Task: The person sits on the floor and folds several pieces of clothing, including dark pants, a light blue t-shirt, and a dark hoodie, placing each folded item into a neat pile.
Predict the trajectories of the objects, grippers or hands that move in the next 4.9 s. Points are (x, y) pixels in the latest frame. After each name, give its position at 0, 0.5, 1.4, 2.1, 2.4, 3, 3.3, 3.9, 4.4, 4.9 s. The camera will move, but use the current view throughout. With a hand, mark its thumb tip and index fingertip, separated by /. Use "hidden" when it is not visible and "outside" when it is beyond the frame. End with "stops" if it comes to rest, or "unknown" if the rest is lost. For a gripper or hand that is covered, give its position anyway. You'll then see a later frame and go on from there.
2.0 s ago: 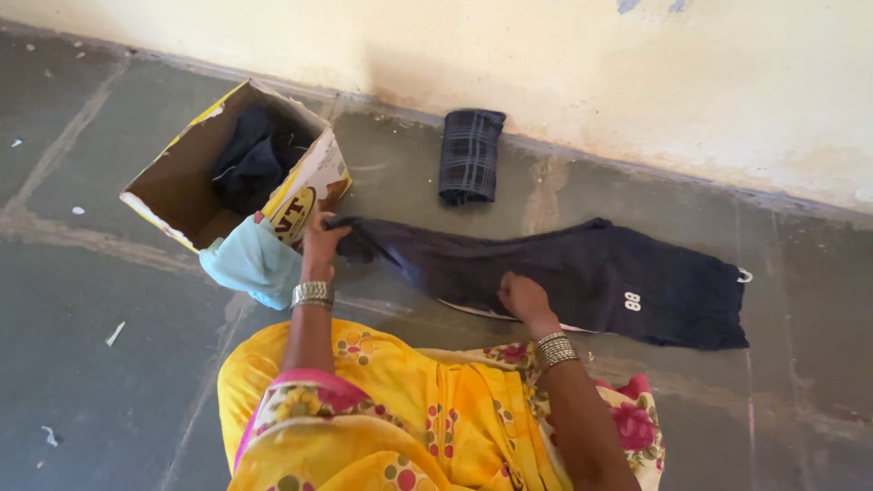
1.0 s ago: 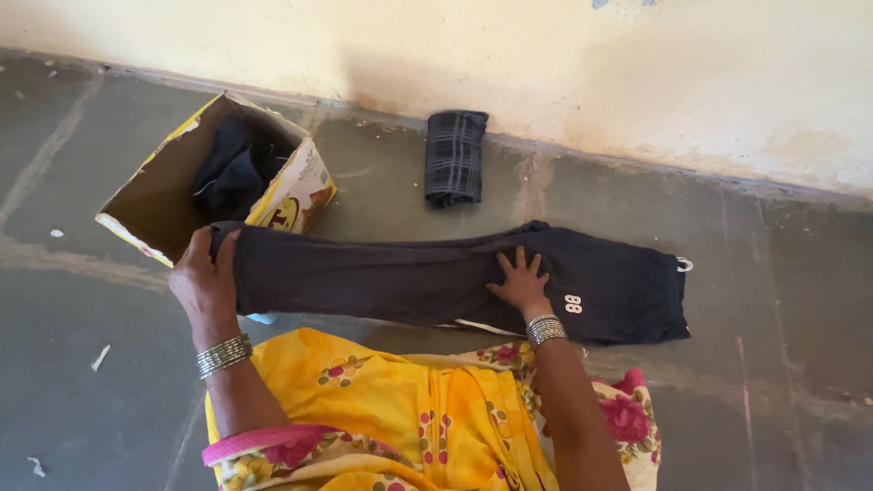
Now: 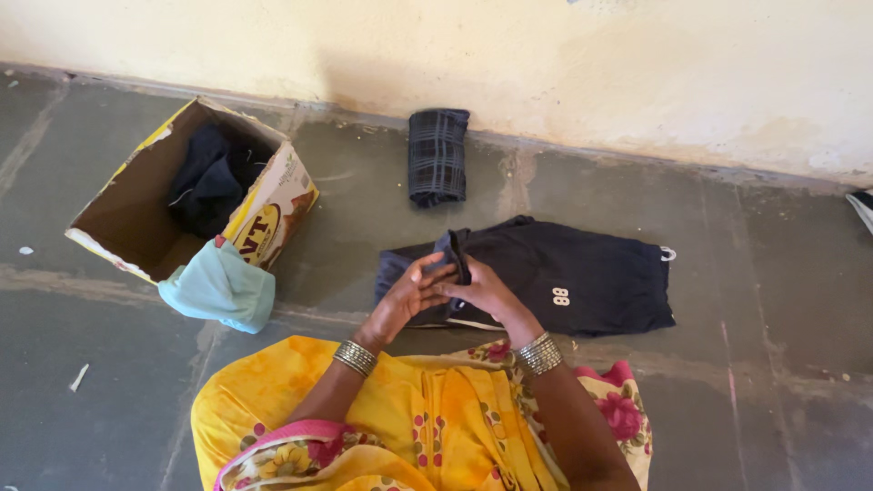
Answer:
dark navy track pants: (525, 277) (527, 276) (473, 266) (483, 269) (479, 268) (483, 267) (479, 267) (480, 267) (488, 266) (514, 267)
left hand: (416, 267)/(440, 254) (473, 334)/(484, 326) (414, 281)/(401, 266) (407, 280)/(409, 267) (399, 307)/(409, 265) (411, 272)/(415, 253) (411, 273)/(406, 249) (416, 288)/(396, 248) (405, 257)/(394, 249) (399, 248)/(401, 242)
right hand: (440, 290)/(439, 260) (480, 250)/(489, 226) (510, 264)/(511, 221) (521, 291)/(514, 266) (511, 293)/(504, 259) (505, 287)/(501, 259) (504, 302)/(501, 301) (525, 281)/(520, 256) (436, 288)/(447, 253) (475, 290)/(463, 245)

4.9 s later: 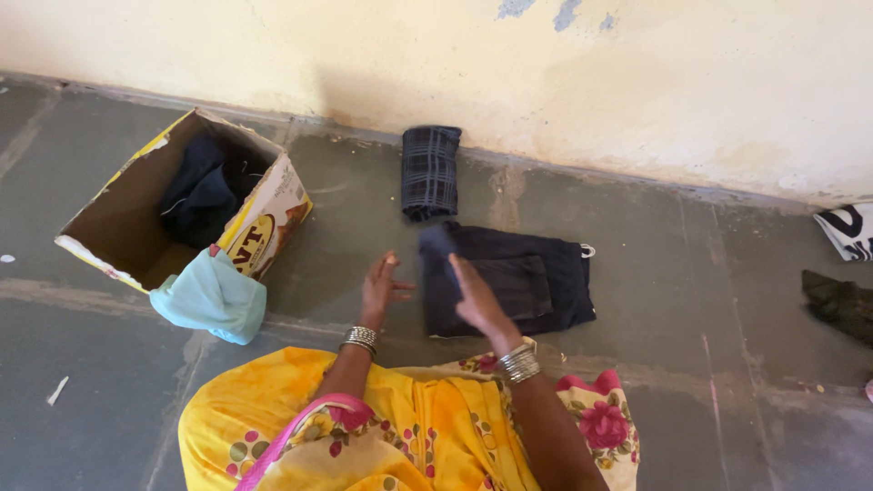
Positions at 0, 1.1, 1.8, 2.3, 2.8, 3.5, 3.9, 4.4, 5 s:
dark navy track pants: (505, 280) (519, 277) (453, 283) (455, 288) (450, 293) (443, 291) (445, 290) (452, 279) (460, 287)
left hand: (392, 259)/(394, 253) (425, 285)/(422, 285) (366, 269)/(364, 276) (367, 270)/(365, 272) (367, 266)/(360, 255) (418, 296)/(408, 283) (391, 277)/(385, 282) (356, 266)/(358, 267) (418, 279)/(415, 264)
right hand: (467, 301)/(456, 257) (461, 300)/(464, 273) (420, 353)/(412, 332) (419, 351)/(418, 344) (420, 340)/(427, 329) (469, 299)/(474, 292) (419, 346)/(420, 323) (474, 300)/(457, 288) (475, 311)/(455, 295)

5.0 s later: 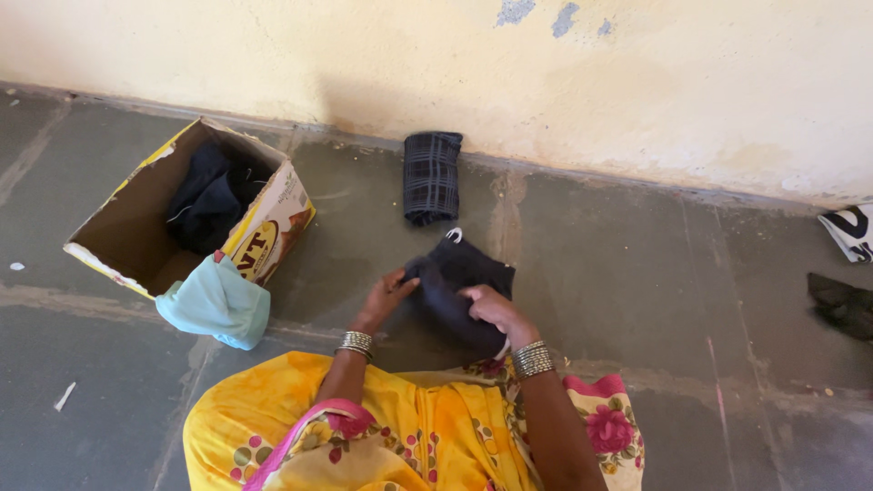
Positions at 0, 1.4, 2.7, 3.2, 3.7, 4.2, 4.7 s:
dark navy track pants: (460, 293) (442, 297) (443, 291) (443, 292) (461, 292) stops
left hand: (418, 285)/(415, 270) (415, 307)/(405, 306) (427, 291)/(424, 266) (425, 288)/(411, 263) (421, 288)/(406, 269) (418, 301)/(410, 274) (416, 299)/(410, 274)
right hand: (474, 317)/(454, 301) (461, 351)/(455, 313) (472, 296)/(475, 283) (460, 324)/(472, 289) (524, 284)/(524, 285) (509, 291)/(512, 292) (506, 295)/(514, 299)

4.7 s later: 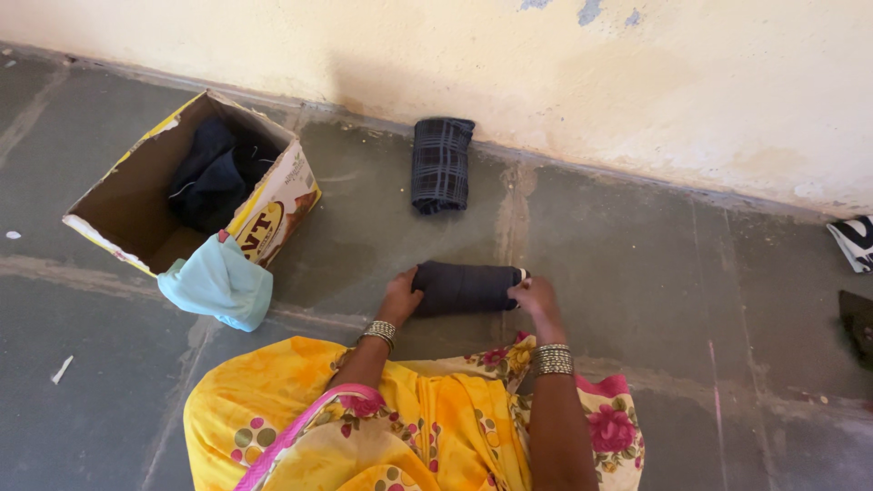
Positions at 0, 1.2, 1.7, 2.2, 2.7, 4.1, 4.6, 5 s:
dark navy track pants: (467, 288) (477, 288) (459, 268) (459, 267) (471, 272) (475, 177) (476, 189) (476, 189)
left hand: (420, 291)/(415, 265) (437, 313)/(442, 265) (433, 290)/(424, 279) (437, 300)/(424, 278) (437, 313)/(428, 282) (414, 334)/(419, 276) (383, 325)/(389, 294) (222, 232)/(198, 223)
right hand: (511, 292)/(519, 295) (521, 267)/(525, 274) (518, 271)/(517, 269) (495, 267)/(505, 263) (496, 276)/(501, 272) (463, 265)/(462, 223) (460, 339)/(448, 303) (460, 355)/(443, 308)

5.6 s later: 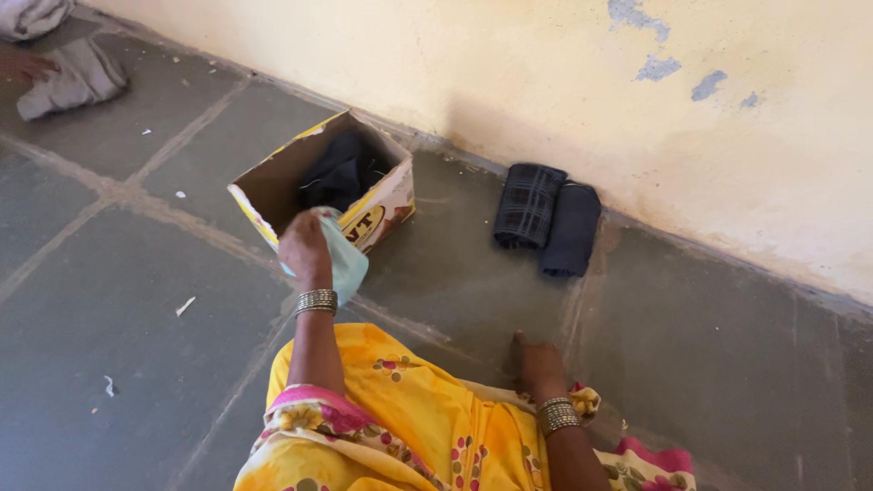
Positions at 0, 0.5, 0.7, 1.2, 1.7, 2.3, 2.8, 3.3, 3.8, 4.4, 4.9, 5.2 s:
light blue t-shirt: (337, 259) (438, 265) (457, 286) (446, 313) (470, 291) (484, 303) (512, 322) (490, 324) (508, 325) (485, 311) (502, 315) (507, 313)
yellow and white cardboard box: (325, 190) (336, 213) (353, 227) stops
left hand: (313, 214)/(320, 218) (492, 322)/(502, 310) (508, 345)/(514, 331) (449, 256)/(449, 246) (411, 237)/(408, 226) (448, 270)/(458, 262) (509, 339)/(512, 294) (477, 291)/(480, 291) (508, 324)/(507, 321) (493, 301)/(507, 318) (478, 279)/(488, 289) (460, 270)/(467, 278)
right hand: (523, 379)/(519, 334) (522, 367)/(524, 342) (524, 354)/(522, 340) (475, 360)/(474, 322) (579, 335)/(577, 339) (583, 336)/(591, 328) (558, 312)/(564, 293) (571, 309)/(563, 303) (540, 317)/(548, 286) (503, 334)/(504, 307) (550, 315)/(553, 299) (572, 319)/(582, 306)

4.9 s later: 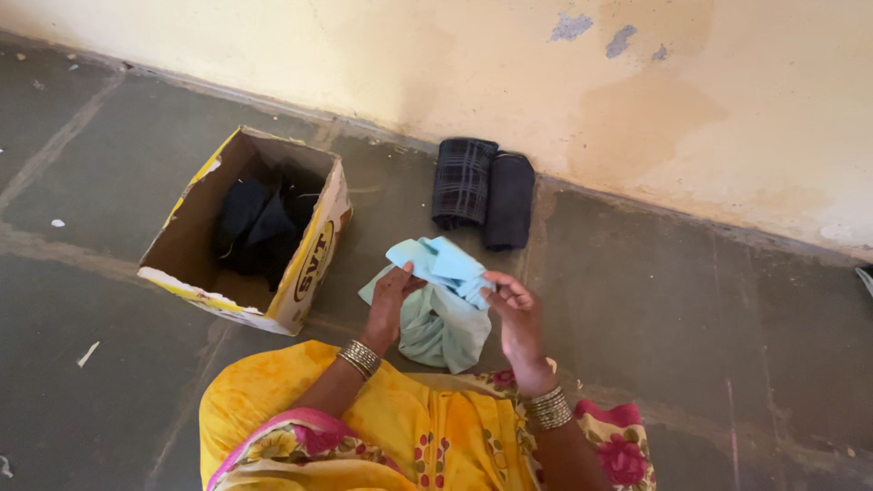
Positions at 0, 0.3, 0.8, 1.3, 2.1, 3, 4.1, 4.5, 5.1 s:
light blue t-shirt: (439, 297) (445, 293) (447, 286) (454, 307) (496, 363) (498, 381) (498, 398) (494, 382) (472, 293)
left hand: (408, 266)/(421, 274) (389, 258)/(397, 266) (382, 251)/(398, 238) (379, 278)/(392, 247) (406, 292)/(404, 271) (418, 308)/(439, 293) (505, 370)/(523, 294) (517, 340)/(516, 279) (567, 219)/(538, 158)
right hand: (485, 293)/(486, 275) (508, 292)/(516, 278) (534, 286)/(533, 268) (541, 302)/(539, 276) (653, 325)/(652, 301) (598, 299)/(602, 275) (538, 350)/(538, 324) (531, 359)/(547, 338) (526, 367)/(530, 340)

